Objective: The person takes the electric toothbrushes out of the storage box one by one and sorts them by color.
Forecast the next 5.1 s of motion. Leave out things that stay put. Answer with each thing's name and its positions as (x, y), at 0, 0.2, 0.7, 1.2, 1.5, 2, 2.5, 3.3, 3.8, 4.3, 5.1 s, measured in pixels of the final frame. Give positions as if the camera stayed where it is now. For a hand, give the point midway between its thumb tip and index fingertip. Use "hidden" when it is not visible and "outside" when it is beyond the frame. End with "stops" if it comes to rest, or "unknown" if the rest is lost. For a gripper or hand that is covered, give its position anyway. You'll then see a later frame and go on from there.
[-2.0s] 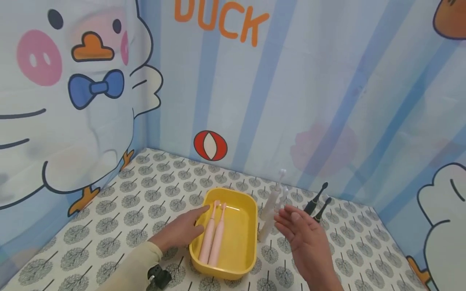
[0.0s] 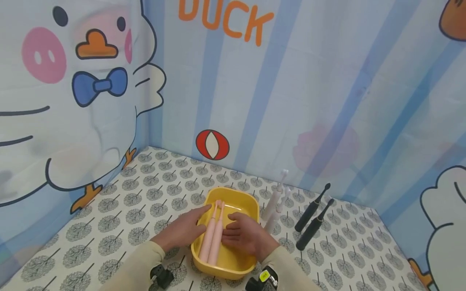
pink electric toothbrush: (218, 233) (218, 233) (216, 233) (217, 231) (218, 230) (220, 227) (224, 224) (242, 214) (270, 218) (322, 226) (366, 226)
right hand: (227, 217) (224, 218) (218, 224) (216, 225) (218, 220) (220, 215) (224, 212) (241, 203) (264, 209) (313, 220) (357, 219)

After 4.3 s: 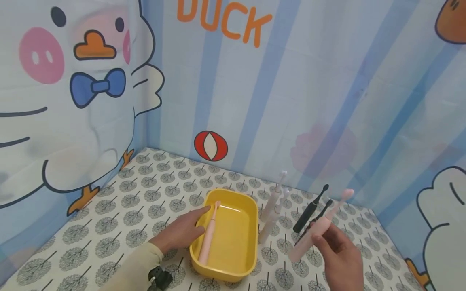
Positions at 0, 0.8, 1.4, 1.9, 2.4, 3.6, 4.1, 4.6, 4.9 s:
pink electric toothbrush: (320, 226) (363, 227) (353, 225) stops
right hand: (311, 221) (354, 220) (347, 219) (348, 219) (350, 221) (351, 216) (283, 208) (241, 204) (235, 205)

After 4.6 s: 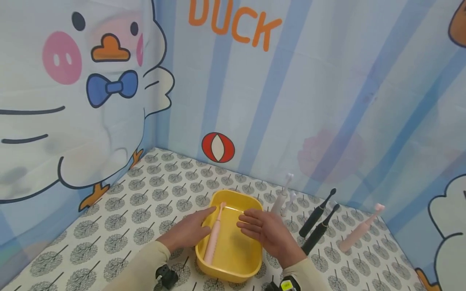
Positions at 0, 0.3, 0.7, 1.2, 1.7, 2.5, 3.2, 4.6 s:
pink electric toothbrush: (215, 233) (215, 233) (215, 233) (215, 233) (214, 232) (214, 230) (217, 226) (267, 217)
right hand: (246, 205) (240, 207) (230, 215) (223, 219) (217, 222) (214, 227) (218, 221) (260, 213)

